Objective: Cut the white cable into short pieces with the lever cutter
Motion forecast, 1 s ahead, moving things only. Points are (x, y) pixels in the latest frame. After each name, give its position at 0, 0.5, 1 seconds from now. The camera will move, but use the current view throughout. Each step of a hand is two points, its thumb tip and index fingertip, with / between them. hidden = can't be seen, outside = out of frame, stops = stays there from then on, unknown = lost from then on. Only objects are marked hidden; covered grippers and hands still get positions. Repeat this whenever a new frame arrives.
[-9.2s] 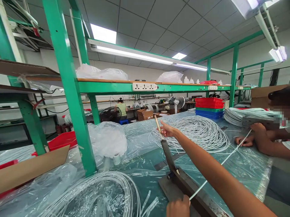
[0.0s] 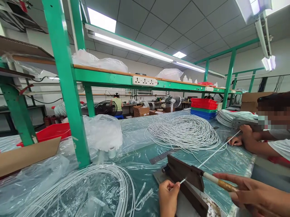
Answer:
cutter lever with wooden handle: (202, 174) (201, 170) (201, 166)
white cable: (184, 180) (184, 181) (161, 166)
left hand: (179, 182)/(175, 191) (178, 181)/(174, 190) (165, 166)/(163, 174)

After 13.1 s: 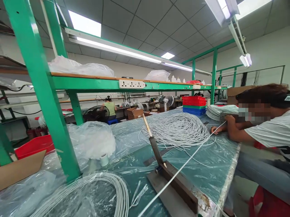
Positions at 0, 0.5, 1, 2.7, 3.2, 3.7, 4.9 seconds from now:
white cable: hidden (185, 185) (180, 177) (178, 180) (178, 181) (155, 177) (159, 172)

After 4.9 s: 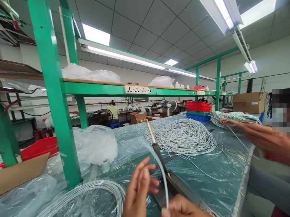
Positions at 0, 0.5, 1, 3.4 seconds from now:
white cable: (165, 184) (178, 182) (188, 181) (189, 195)

